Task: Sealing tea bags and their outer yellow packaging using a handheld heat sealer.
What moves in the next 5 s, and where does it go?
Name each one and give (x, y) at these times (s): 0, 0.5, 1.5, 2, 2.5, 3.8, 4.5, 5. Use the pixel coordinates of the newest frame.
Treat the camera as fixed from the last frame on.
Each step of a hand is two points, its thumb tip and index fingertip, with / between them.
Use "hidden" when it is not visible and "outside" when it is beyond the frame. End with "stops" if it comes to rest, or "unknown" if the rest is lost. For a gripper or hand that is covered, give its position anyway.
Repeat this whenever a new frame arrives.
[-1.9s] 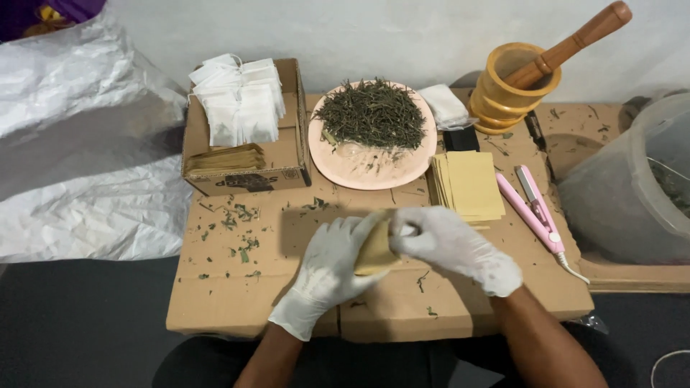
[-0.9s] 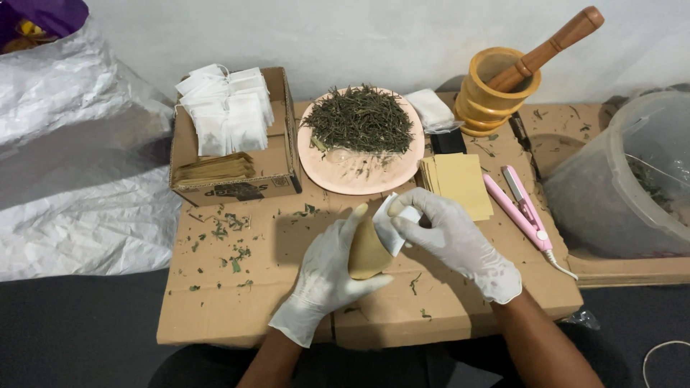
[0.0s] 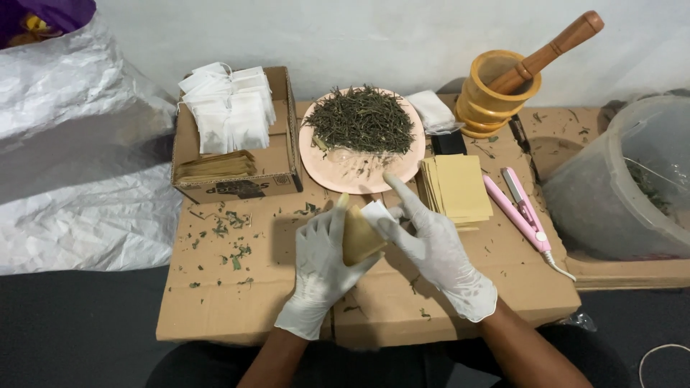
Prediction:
yellow paper pouch: (360, 237) (360, 237) (360, 219) (363, 229) (373, 246) (343, 214) (372, 222) (367, 238)
left hand: (380, 253)/(347, 206) (374, 247)/(348, 206) (374, 250)/(325, 191) (351, 236)/(360, 234) (361, 259)/(366, 243) (335, 224)/(338, 214) (362, 233)/(359, 240) (367, 240)/(363, 243)
right hand: (380, 224)/(381, 183) (375, 227)/(369, 222) (382, 224)/(370, 227) (383, 230)/(368, 237) (401, 268)/(377, 266) (387, 233)/(396, 197) (359, 241)/(358, 232) (357, 249)/(380, 264)

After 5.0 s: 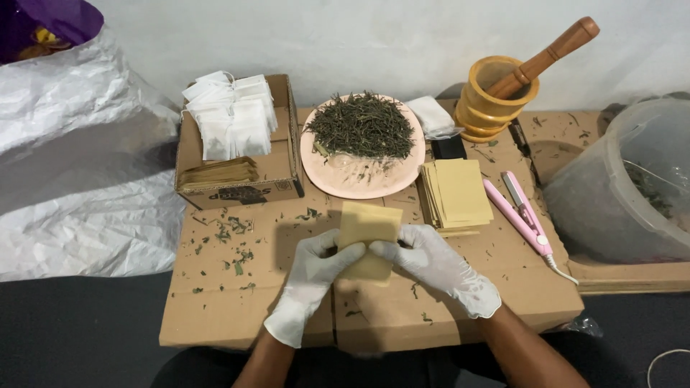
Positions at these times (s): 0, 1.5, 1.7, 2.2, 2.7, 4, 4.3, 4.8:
yellow paper pouch: (368, 241) (363, 273) (361, 273) (363, 254) (364, 235) (358, 227) (367, 234) (383, 248)
pink handheld heat sealer: (521, 214) (521, 214) (521, 214) (521, 214) hidden (508, 199) (460, 218) (405, 231)
left hand: (368, 244)/(363, 247) (353, 234)/(356, 238) (352, 234)/(356, 240) (358, 233)/(363, 232) (354, 234)/(359, 236) (342, 228)/(349, 227) (353, 235)/(359, 232) (365, 247)/(372, 248)
right hand: (358, 252)/(380, 267) (361, 252)/(385, 272) (358, 252)/(381, 272) (370, 232)/(381, 255) (482, 187)/(490, 166) (509, 216)/(514, 184) (459, 242)/(457, 207) (402, 256)/(401, 215)

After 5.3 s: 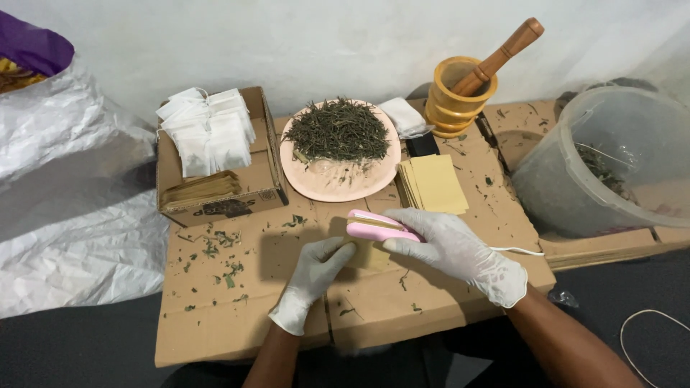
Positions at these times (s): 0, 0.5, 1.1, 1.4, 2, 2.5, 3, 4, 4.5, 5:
yellow paper pouch: (369, 248) (368, 247) (363, 248) (357, 253) (347, 250) (347, 249) (348, 251) (348, 251) (347, 251) (348, 242)
pink handheld heat sealer: (386, 228) (383, 227) (374, 230) (364, 234) (353, 229) (354, 229) (355, 231) (356, 234) (356, 234) (360, 224)
left hand: (352, 248)/(360, 246) (348, 250)/(354, 251) (352, 242)/(351, 224) (347, 241)/(346, 221) (339, 232)/(340, 221) (344, 233)/(343, 220) (342, 234)/(342, 223) (345, 233)/(346, 222) (344, 233)/(345, 220) (344, 239)/(345, 229)
right hand: (383, 246)/(376, 215) (383, 243)/(374, 217) (372, 244)/(365, 221) (363, 247)/(356, 224) (360, 243)/(352, 224) (357, 243)/(354, 227) (358, 243)/(354, 228) (355, 246)/(353, 231) (356, 244)/(352, 228) (361, 237)/(356, 223)

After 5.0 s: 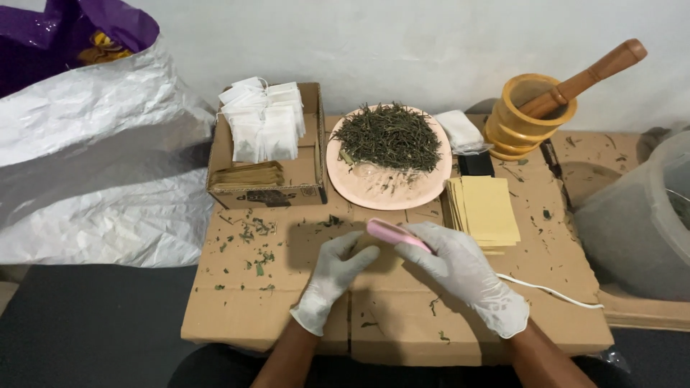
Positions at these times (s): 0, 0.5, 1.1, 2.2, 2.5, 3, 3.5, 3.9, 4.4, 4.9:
left hand: (380, 248)/(381, 238) (372, 247)/(378, 246) (379, 249)/(383, 247) (378, 242)/(388, 247) (377, 245)/(379, 263) (376, 244)/(376, 264) (376, 245)/(383, 258) (378, 246)/(384, 255) (378, 246)/(384, 256) (382, 248)/(388, 246)

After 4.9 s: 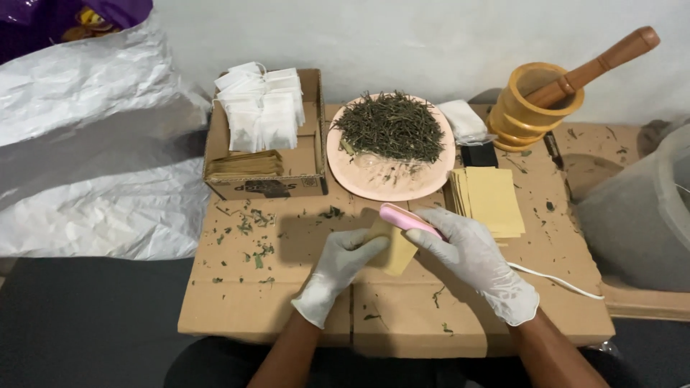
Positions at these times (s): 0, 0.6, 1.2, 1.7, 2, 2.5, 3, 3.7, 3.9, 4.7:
left hand: (385, 239)/(391, 238) (388, 236)/(391, 233) (386, 236)/(389, 232) (395, 252)/(393, 253) (401, 248)/(398, 251) (396, 249)/(389, 257) (402, 246)/(394, 258) (395, 240)/(386, 258) stops
right hand: (404, 233)/(404, 219) (398, 236)/(396, 217) (398, 236)/(395, 217) (404, 245)/(400, 225) stops

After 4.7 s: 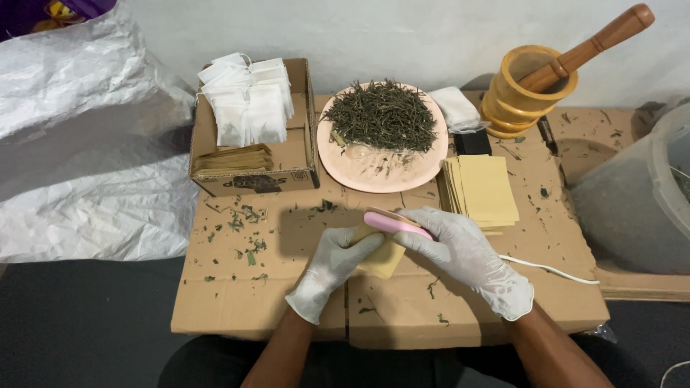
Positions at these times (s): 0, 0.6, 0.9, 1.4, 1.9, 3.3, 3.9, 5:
left hand: (390, 230)/(379, 254) (389, 229)/(380, 252) (389, 229)/(382, 251) (388, 228)/(380, 252) (390, 230)/(383, 250) (389, 234)/(387, 246) (389, 239)/(366, 263) (391, 239)/(360, 269)

